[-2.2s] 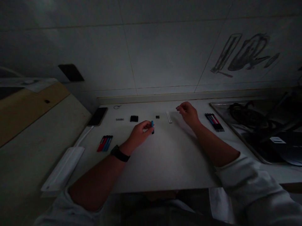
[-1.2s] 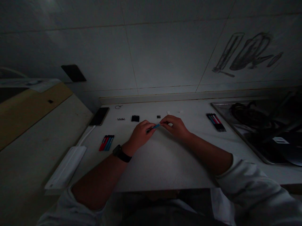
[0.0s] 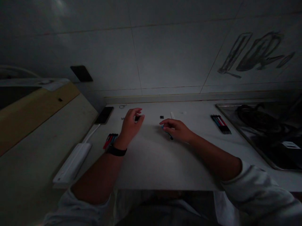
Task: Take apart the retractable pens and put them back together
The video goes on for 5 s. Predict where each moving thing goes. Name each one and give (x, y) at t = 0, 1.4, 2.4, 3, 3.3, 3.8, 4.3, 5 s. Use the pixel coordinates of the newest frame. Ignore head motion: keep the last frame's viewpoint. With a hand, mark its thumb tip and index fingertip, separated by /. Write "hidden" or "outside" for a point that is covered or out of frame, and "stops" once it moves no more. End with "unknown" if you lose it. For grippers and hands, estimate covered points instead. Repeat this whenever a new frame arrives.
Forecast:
blue pen barrel with black clip: (167, 132) (169, 143) stops
black pen grip section: (142, 118) (142, 118) (159, 115) (163, 122) (162, 124) stops
left hand: (142, 116)/(141, 110) (132, 109)/(133, 111) (142, 114)/(141, 115) (155, 125)/(154, 123) stops
right hand: (163, 129)/(161, 126) (152, 123)/(148, 118) (159, 117)/(157, 115) (164, 124)/(162, 121) (164, 125)/(162, 123) stops

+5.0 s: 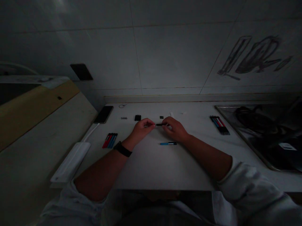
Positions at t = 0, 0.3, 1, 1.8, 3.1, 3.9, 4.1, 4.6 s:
small pen spring: hidden hidden hidden hidden (166, 118) (166, 118) (167, 119) (163, 123)
right hand: (163, 127)/(162, 125) (163, 128)/(162, 125) (163, 129)/(162, 125) (163, 128)/(161, 126) (169, 120)/(165, 118) (171, 120)/(169, 120) (170, 120)/(168, 120) (164, 123)/(165, 122)

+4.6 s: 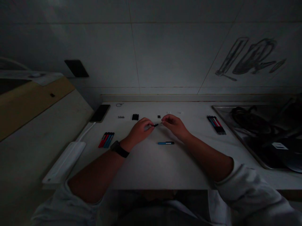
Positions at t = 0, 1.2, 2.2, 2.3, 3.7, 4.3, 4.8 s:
thin pen ink refill: hidden (171, 118) (174, 121) (175, 125) (162, 129) (161, 123) (161, 125)
right hand: (162, 122)/(162, 121) (176, 120)/(173, 119) (179, 124)/(177, 124) (179, 128)/(178, 128) (161, 128)/(158, 124) (165, 122)/(165, 122) (164, 124)/(164, 125)

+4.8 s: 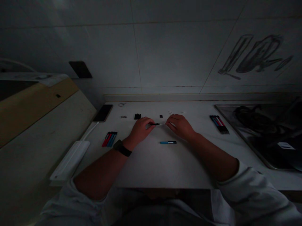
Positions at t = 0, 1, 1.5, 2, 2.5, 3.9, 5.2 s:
blue pen barrel with black clip: (168, 143) (168, 122) (172, 118) (167, 124) stops
black pen grip section: (155, 124) (151, 117) (152, 119) (154, 123) (156, 124) stops
thin pen ink refill: (163, 124) (158, 114) (161, 118) (159, 123) hidden hidden hidden
left hand: (154, 126)/(154, 125) (150, 120)/(150, 119) (151, 122)/(151, 120) (154, 125)/(154, 123) (155, 126)/(156, 125) stops
right hand: (166, 123)/(166, 124) (167, 122)/(167, 121) (169, 119)/(167, 118) (167, 124)/(164, 123) (165, 126)/(162, 124) stops

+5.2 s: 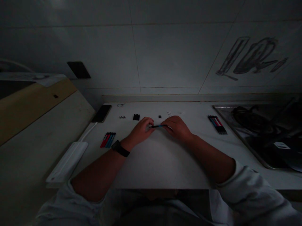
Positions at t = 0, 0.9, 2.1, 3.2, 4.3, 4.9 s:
blue pen barrel with black clip: (165, 126) (164, 127) (165, 120) (209, 123) stops
black pen grip section: (154, 126) (154, 127) (159, 126) (212, 132) stops
right hand: (163, 127)/(160, 126) (163, 127)/(160, 126) (169, 117)/(169, 114) (206, 116)/(205, 114) (207, 119)/(206, 116) (207, 119)/(207, 115)

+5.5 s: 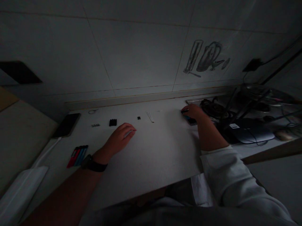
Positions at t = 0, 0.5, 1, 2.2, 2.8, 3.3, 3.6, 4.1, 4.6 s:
blue pen barrel with black clip: (83, 155) (83, 155) (83, 155) (83, 155) (105, 147) (142, 130) (137, 128) (131, 127) (136, 132)
left hand: (134, 132)/(136, 132) (134, 132)/(136, 131) (134, 132)/(136, 130) (83, 152)/(83, 145) (106, 149)/(105, 149) (142, 132)/(141, 130) (139, 130)/(139, 127) (133, 124)/(132, 123) (137, 128)/(137, 126)
right hand: (184, 114)/(182, 111) (177, 103)/(176, 98) (147, 136)/(144, 137) (147, 136)/(144, 137) (146, 136)/(143, 137) (145, 132)/(143, 129) (142, 134)/(141, 133) (145, 131)/(142, 130) (165, 111)/(163, 106)

